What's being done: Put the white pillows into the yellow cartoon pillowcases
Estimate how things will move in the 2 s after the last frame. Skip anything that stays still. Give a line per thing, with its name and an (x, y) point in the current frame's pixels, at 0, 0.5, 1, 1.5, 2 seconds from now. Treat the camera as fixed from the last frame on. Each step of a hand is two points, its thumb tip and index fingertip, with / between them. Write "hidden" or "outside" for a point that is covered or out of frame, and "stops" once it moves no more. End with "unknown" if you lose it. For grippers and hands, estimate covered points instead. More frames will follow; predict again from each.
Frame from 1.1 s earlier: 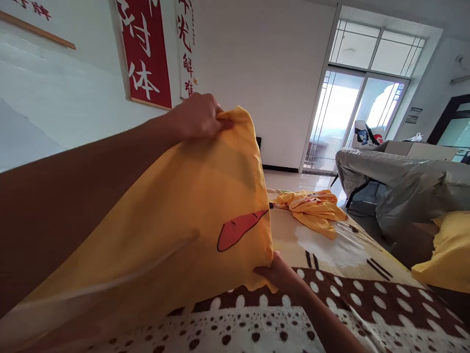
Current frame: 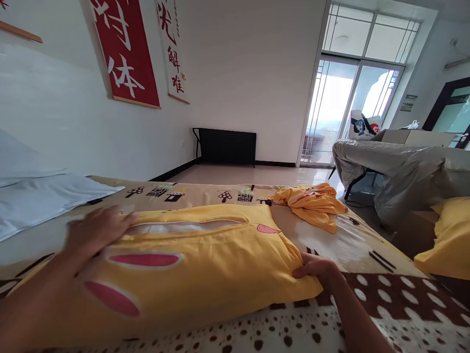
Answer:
yellow cartoon rabbit pillowcase: (184, 267) (167, 261) (198, 279) (199, 295) (200, 286)
white pillow: (180, 228) (184, 222) (199, 241) (175, 255) (174, 266)
right hand: (297, 279)/(285, 270) (295, 235)/(294, 239) (304, 245)/(297, 238) (282, 249)/(278, 236) (278, 240)/(275, 235)

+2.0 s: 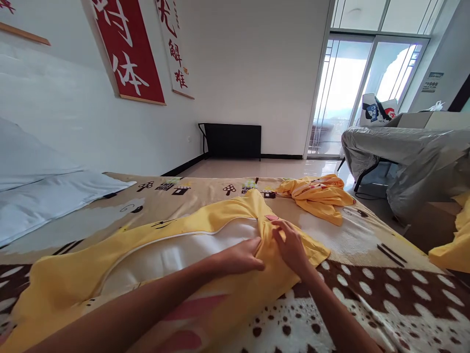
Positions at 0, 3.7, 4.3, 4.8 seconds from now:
yellow cartoon rabbit pillowcase: (198, 275) (207, 239) (206, 244) (206, 244)
white pillow: (173, 255) (224, 257) stops
left hand: (264, 270)/(276, 251) (310, 254)/(319, 253) (306, 259)/(305, 265) (308, 254)/(315, 249)
right hand: (278, 231)/(275, 226) (316, 241)/(317, 241) (323, 256)/(323, 259) (312, 241)/(313, 240)

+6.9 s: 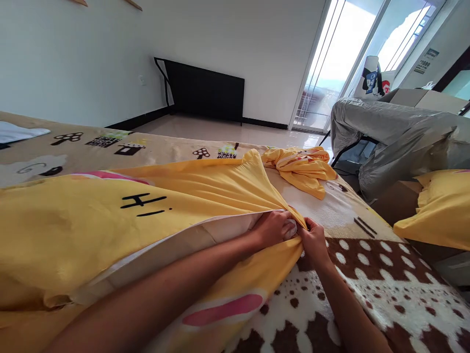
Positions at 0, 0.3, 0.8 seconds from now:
left hand: (293, 226)/(299, 221) (297, 228)/(299, 226) (295, 226)/(292, 230)
right hand: (296, 226)/(293, 223) (298, 224)/(295, 224) (307, 216)/(303, 230)

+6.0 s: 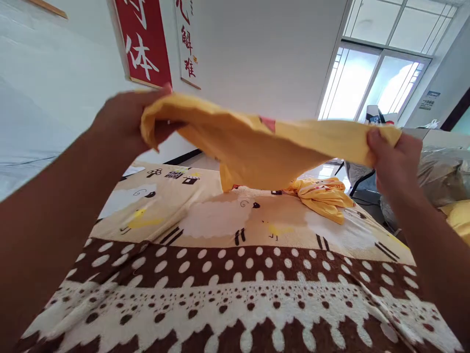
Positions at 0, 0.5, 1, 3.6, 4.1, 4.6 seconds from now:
yellow cartoon rabbit pillowcase: (261, 147) (261, 270) (256, 258) (209, 264) (234, 282) (235, 276)
white pillow: hidden (254, 210) (254, 207) (233, 211) (252, 236) (259, 242)
right hand: (367, 132)/(359, 141) (341, 294)/(357, 320) (289, 264)/(304, 268) (315, 254)/(307, 246) (313, 241)/(308, 251) (288, 253)/(288, 235)

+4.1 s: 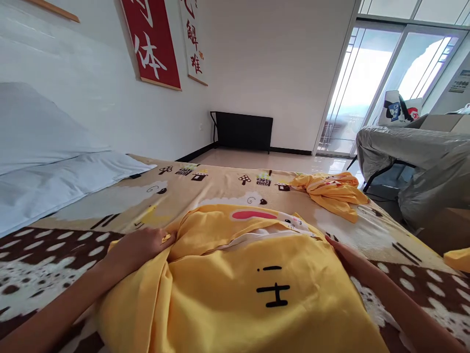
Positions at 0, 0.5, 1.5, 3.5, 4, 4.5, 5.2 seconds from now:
yellow cartoon rabbit pillowcase: (239, 279) (239, 276) (238, 256) (254, 272) (256, 274) (258, 271) (258, 269)
white pillow: (257, 233) (264, 240) hidden hidden hidden hidden (294, 245)
left hand: (177, 236)/(162, 250) (238, 252)/(209, 251) (282, 260)/(276, 266) unknown
right hand: (322, 240)/(317, 249) (295, 252)/(295, 233) (311, 249)/(313, 254) (302, 225)/(295, 214) (309, 219)/(300, 215) (302, 219)/(298, 212) (306, 216)/(301, 211)

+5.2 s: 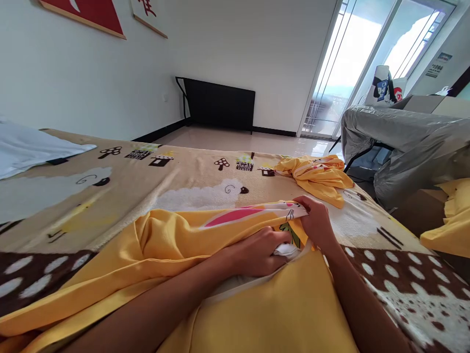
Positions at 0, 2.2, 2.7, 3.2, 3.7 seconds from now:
left hand: (284, 259)/(286, 257) (281, 247)/(288, 242) (284, 250)/(288, 246) unknown
right hand: (297, 213)/(289, 206) (292, 211)/(288, 210) (289, 227)/(293, 232) (288, 212)/(284, 208) (289, 212)/(287, 206)

